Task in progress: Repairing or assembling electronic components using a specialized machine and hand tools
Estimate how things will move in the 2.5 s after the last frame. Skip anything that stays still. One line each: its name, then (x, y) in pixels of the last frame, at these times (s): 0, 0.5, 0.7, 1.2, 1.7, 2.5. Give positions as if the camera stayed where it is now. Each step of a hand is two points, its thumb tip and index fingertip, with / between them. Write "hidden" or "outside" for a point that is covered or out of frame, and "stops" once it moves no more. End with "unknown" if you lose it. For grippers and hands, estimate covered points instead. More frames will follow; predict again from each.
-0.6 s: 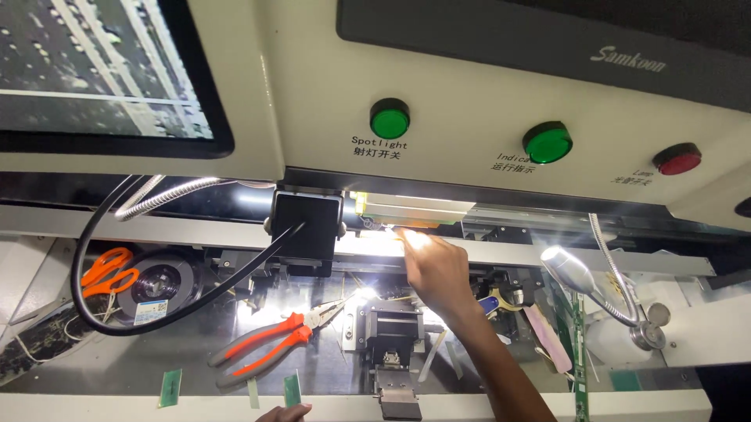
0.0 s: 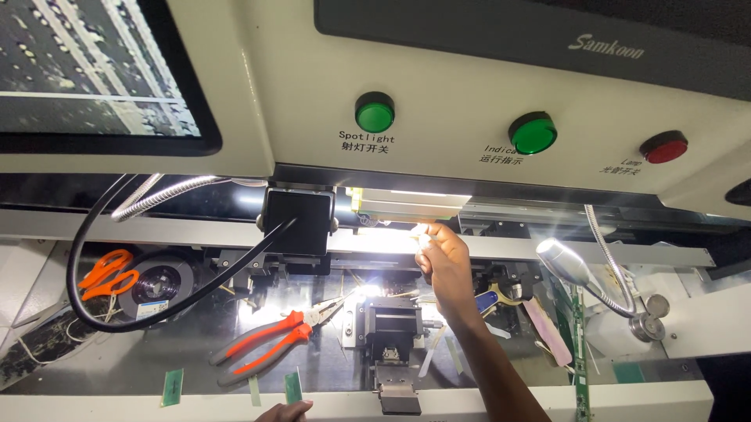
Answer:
small white cotton swab: (419, 232) (394, 232) stops
right hand: (423, 241)/(412, 236) (387, 243)/(389, 235) (381, 244)/(389, 235) (380, 247)/(374, 230) (381, 247)/(385, 237) (385, 251)/(384, 230)

